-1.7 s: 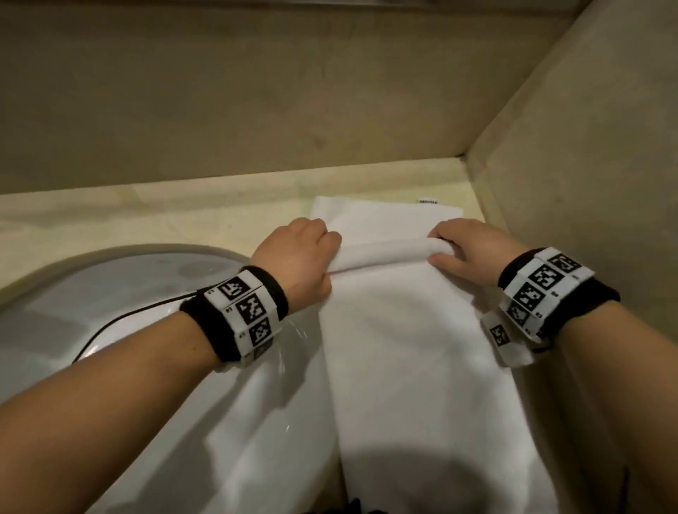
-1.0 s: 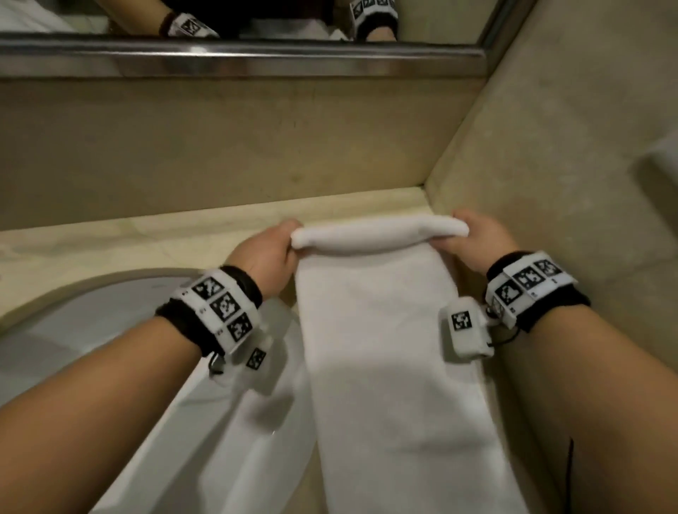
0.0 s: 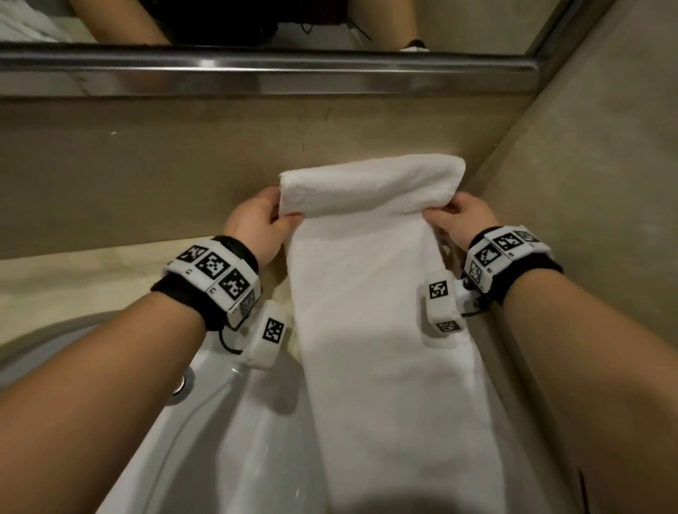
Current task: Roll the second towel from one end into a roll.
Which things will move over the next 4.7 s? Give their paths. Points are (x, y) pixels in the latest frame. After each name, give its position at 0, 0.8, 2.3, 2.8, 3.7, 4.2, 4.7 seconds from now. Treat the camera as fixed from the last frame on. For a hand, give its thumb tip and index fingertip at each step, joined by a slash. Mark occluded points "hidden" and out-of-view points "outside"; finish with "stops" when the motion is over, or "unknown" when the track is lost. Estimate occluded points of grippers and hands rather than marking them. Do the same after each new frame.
white towel with red logo: (379, 339) (434, 513) outside outside (410, 472) (406, 446) (396, 409)
left hand: (300, 210)/(291, 194) outside outside outside outside outside outside/(365, 496)
right hand: (423, 208)/(426, 198) (497, 492)/(483, 471) outside outside outside outside outside/(442, 502)

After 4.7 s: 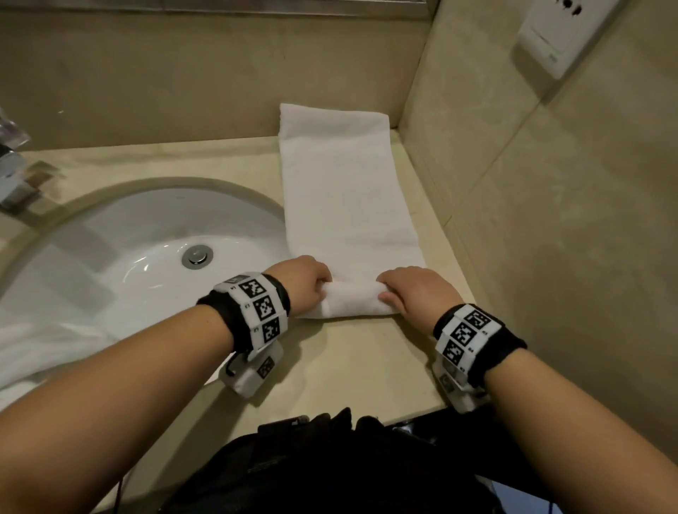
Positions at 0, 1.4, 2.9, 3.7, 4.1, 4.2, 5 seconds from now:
white towel with red logo: (345, 217) (344, 215) (368, 280) (370, 258) (370, 261) (365, 259) (360, 272)
left hand: (322, 284)/(327, 277) (347, 279)/(337, 260) (359, 319)/(350, 288) (349, 281)/(357, 237) (350, 278)/(361, 227) (350, 267)/(355, 227) (342, 261)/(346, 222)
right hand: (379, 290)/(378, 282) (362, 269)/(375, 250) (383, 324)/(386, 282) (385, 254)/(387, 244) (375, 259)/(383, 251) (376, 259)/(383, 236) (375, 267)/(378, 244)

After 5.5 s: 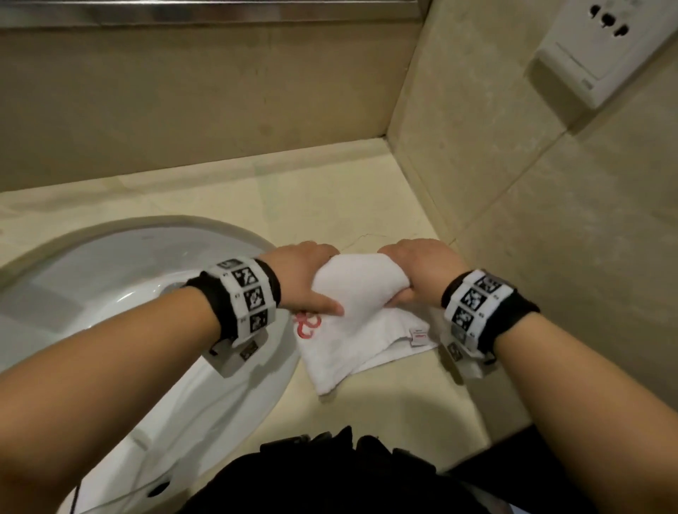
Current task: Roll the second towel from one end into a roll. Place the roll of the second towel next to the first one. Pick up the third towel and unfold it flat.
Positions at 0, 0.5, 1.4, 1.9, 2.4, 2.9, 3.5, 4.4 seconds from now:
white towel with red logo: (360, 299) (355, 307) (255, 305) outside outside outside outside outside
white towel with red logo: hidden hidden outside outside outside outside outside (392, 451)
left hand: (343, 313)/(339, 257) (317, 331)/(327, 276) (170, 429)/(167, 338) outside outside outside outside (349, 363)/(326, 338)
right hand: (380, 302)/(379, 264) (394, 327)/(381, 260) (299, 389)/(278, 334) outside outside outside outside (382, 477)/(389, 383)

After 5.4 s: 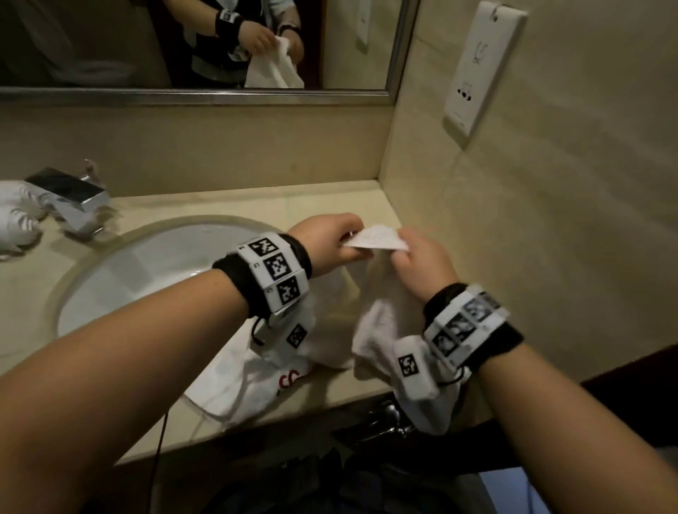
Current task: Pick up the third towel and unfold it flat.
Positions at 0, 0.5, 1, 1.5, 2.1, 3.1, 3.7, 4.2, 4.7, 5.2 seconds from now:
white towel with red logo: (344, 318) (340, 325) (358, 327) (360, 296) (323, 278) (300, 252) (293, 259) (294, 267) (291, 261) (301, 252)
left hand: (368, 248)/(360, 236) (273, 246)/(282, 236) (380, 223)/(380, 223) (402, 201)/(405, 192) (281, 155)/(286, 152) (217, 187)/(215, 197) (232, 358)/(234, 340) (250, 424)/(240, 373) (265, 354)/(289, 338) (262, 269)/(280, 266)
right hand: (393, 249)/(387, 239) (436, 284)/(441, 283) (405, 310)/(412, 303) (384, 272)/(403, 233) (435, 240)/(430, 244) (353, 188)/(357, 180) (264, 381)/(254, 349) (300, 340)/(301, 339) (285, 364)/(286, 332) (391, 247)/(396, 247)

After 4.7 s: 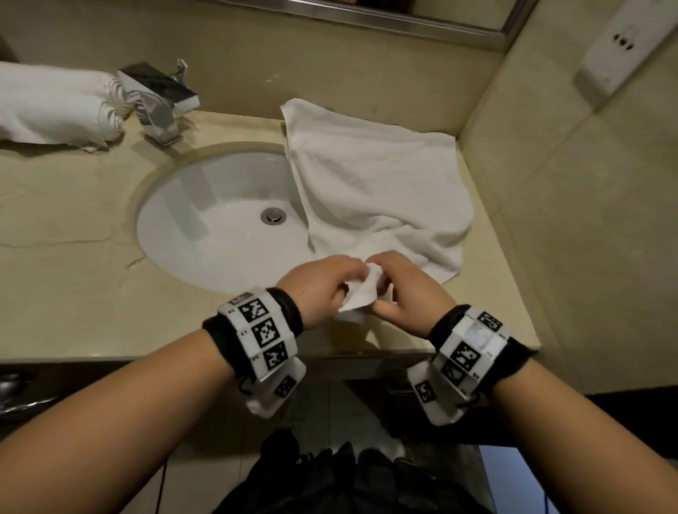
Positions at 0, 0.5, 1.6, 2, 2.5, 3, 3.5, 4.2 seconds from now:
white towel with red logo: (381, 201) (400, 192) (394, 244) (387, 255) (381, 254) (373, 248) (358, 230) (362, 228)
left hand: (345, 289)/(368, 279) (367, 201)/(382, 201) (325, 344)/(332, 339) (302, 309)/(302, 297) (291, 357)/(292, 356) (287, 203)/(276, 198) (270, 174)/(279, 180) (279, 162)/(282, 164)
right hand: (361, 303)/(363, 273) (508, 202)/(513, 204) (514, 316)/(509, 318) (477, 296)/(483, 291) (502, 307)/(496, 299) (459, 220)/(452, 215) (432, 189)/(436, 186) (440, 190)/(444, 185)

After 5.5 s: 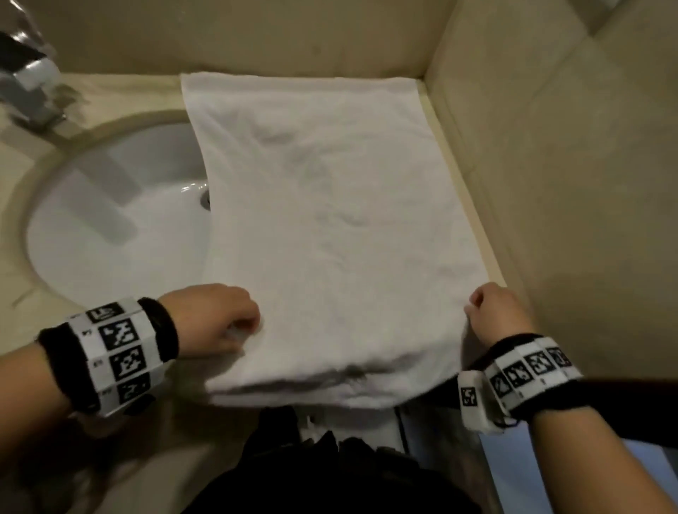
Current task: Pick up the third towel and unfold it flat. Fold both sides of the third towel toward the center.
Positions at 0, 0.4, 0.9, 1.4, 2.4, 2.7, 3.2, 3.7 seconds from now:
white towel with red logo: (334, 233) (340, 242) (317, 224) (327, 224) (398, 200) (380, 192) (371, 166) (389, 185)
left hand: (248, 339)/(260, 325) (219, 379)/(250, 358) (277, 328)/(279, 315) (275, 317)/(291, 308) (441, 216)/(446, 214) (365, 180)/(378, 176) (288, 90)/(292, 92) (326, 102)/(311, 91)
right hand: (468, 305)/(472, 304) (466, 302)/(466, 301) (237, 360)/(279, 344) (388, 436)/(374, 406) (520, 361)/(531, 352) (418, 204)/(424, 188) (337, 146)/(339, 137) (430, 139)/(434, 150)

